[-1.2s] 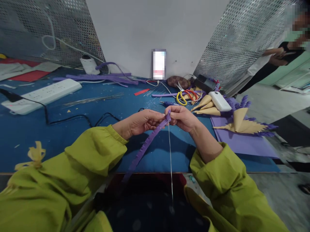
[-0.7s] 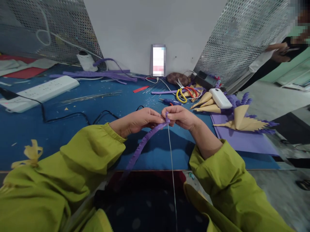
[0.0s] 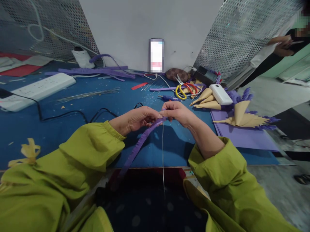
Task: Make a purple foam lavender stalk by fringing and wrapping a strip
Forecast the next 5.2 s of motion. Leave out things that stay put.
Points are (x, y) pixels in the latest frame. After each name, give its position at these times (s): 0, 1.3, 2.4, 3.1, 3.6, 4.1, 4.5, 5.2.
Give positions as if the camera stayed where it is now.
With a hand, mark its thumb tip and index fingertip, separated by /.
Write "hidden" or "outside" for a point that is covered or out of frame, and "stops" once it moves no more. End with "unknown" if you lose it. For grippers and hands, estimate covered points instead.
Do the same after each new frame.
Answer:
fringed purple foam strip: (139, 145) (138, 149) (142, 150) (138, 151) (135, 151) (135, 151) (134, 151) (136, 147)
thin metal wire stem: (163, 155) (173, 149) (172, 147) (173, 144) (173, 145) (176, 148) (178, 148) (182, 146)
left hand: (162, 120)/(160, 121) (166, 116)/(165, 118) (166, 119)/(165, 121) (165, 118)/(166, 120) (166, 117)/(165, 120) (166, 116)/(165, 119) (165, 116)/(165, 118) (165, 109)/(164, 111)
right hand: (157, 114)/(164, 115) (162, 111)/(161, 111) (168, 110)/(165, 113) (162, 113)/(169, 112) (159, 110)/(168, 111) (158, 108)/(169, 110) (157, 108)/(168, 110) (165, 104)/(162, 107)

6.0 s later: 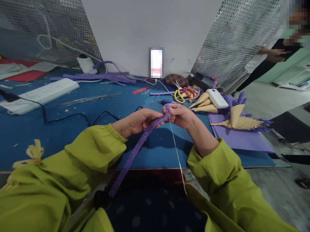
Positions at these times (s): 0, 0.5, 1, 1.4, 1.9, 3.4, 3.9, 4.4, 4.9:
fringed purple foam strip: (137, 149) (134, 148) (135, 149) (132, 153) (135, 148) (133, 144) (132, 145) (133, 144) (134, 141)
thin metal wire stem: (178, 155) (169, 153) (168, 151) (163, 147) (166, 145) (168, 130) (169, 130) (165, 121) (164, 117)
blue hot glue gun: (166, 101) (166, 101) (166, 101) (166, 101) (166, 101) (166, 101) (171, 103) (180, 88) (164, 99)
left hand: (164, 115)/(164, 121) (164, 119)/(163, 123) (163, 118)/(163, 121) (164, 119)/(163, 120) (160, 111)/(158, 114) (157, 102)/(155, 104) (155, 102)/(154, 106) (151, 99)/(150, 100) (146, 95)/(145, 97)
right hand: (169, 111)/(164, 112) (161, 115)/(168, 114) (160, 114)/(168, 114) (158, 113)/(167, 114) (159, 105)/(164, 110) (169, 101)/(171, 108) (171, 105)/(176, 110) (176, 95)/(175, 96) (162, 108)/(165, 110)

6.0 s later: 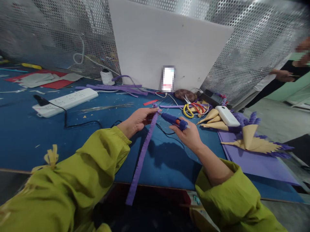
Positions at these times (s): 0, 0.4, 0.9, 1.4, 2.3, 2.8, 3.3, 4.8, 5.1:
thin metal wire stem: (176, 134) (177, 135) (174, 133) (171, 129) (162, 116) (162, 116) (178, 134) (186, 154) (186, 154)
blue hot glue gun: (174, 121) (174, 121) (174, 121) (172, 123) (171, 125) (173, 124) (189, 111) (167, 119) (167, 119)
left hand: (161, 109)/(159, 111) (161, 109)/(159, 110) (161, 109)/(159, 110) (161, 109)/(158, 110) (159, 109)/(158, 110) (159, 109)/(157, 109) (159, 110)/(159, 110) (177, 125)/(174, 130) (175, 126)/(173, 132)
right hand: (169, 125)/(177, 128) (169, 125)/(177, 128) (168, 126)/(177, 129) (167, 128)/(176, 130) (166, 130)/(174, 130) (168, 129)/(175, 130) (187, 110)/(183, 118) (173, 123)/(169, 124) (174, 121)/(173, 123)

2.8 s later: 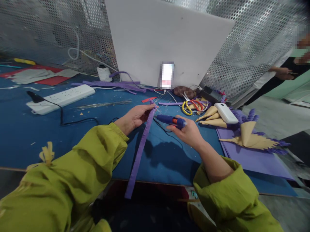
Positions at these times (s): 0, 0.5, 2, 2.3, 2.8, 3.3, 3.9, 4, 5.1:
thin metal wire stem: (160, 113) (176, 131) (183, 151) (184, 151) (186, 153) (186, 154) (184, 155) (184, 156) (182, 158)
blue hot glue gun: (171, 121) (187, 108) (168, 117) stops
left hand: (157, 106)/(155, 106) (157, 106)/(157, 107) (175, 122)/(172, 127) (173, 123)/(171, 129) (172, 127)/(172, 130) (172, 128)/(172, 130) (170, 127)/(166, 130) (170, 126)/(165, 130) (170, 122)/(167, 125)
right hand: (166, 126)/(173, 127) (185, 107)/(181, 115) (171, 120)/(167, 121) (172, 118)/(171, 119) (174, 121)/(171, 122) (175, 123)/(171, 124) (170, 122)/(173, 125) (169, 121)/(173, 125) (169, 119)/(171, 121)

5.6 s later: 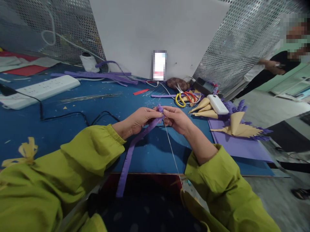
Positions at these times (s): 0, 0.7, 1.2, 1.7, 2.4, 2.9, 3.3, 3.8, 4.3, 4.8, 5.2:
fringed purple foam strip: (133, 142) (133, 142) (130, 148) (129, 149) (128, 150) (130, 148) (131, 148) (131, 148) (129, 150) (130, 148) (133, 143)
thin metal wire stem: (172, 151) (165, 139) (169, 144) (166, 148) (165, 150) (159, 144) (162, 145) (158, 145) (157, 147) (157, 148) (160, 141)
left hand: (165, 115)/(161, 120) (164, 118)/(162, 123) (164, 121)/(163, 125) (164, 120)/(164, 123) (163, 121)/(162, 124) (164, 116)/(162, 119) (164, 118)/(163, 122) (164, 119)/(163, 123) (163, 121)/(164, 124) (163, 120)/(163, 123) (161, 112)/(159, 114)
right hand: (162, 111)/(158, 111) (167, 109)/(164, 108) (162, 114)/(165, 114) (159, 113)/(165, 114) (157, 114)/(164, 116) (164, 111)/(163, 110) (163, 112)/(164, 110) (161, 114)/(168, 113) (159, 114)/(167, 114) (158, 113)/(168, 115) (164, 105)/(164, 109)

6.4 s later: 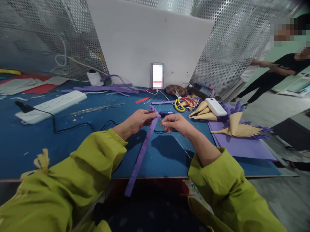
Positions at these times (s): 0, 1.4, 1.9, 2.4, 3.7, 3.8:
fringed purple foam strip: (143, 149) (145, 141) stops
thin metal wire stem: (176, 140) (162, 120) (158, 118) (158, 119) hidden hidden
left hand: (161, 114)/(159, 117) (149, 105)/(147, 107) stops
right hand: (161, 124)/(161, 126) (164, 117)/(166, 116) (159, 121)/(167, 122) (159, 121)/(168, 122) (157, 123)/(165, 123) (157, 123)/(165, 123)

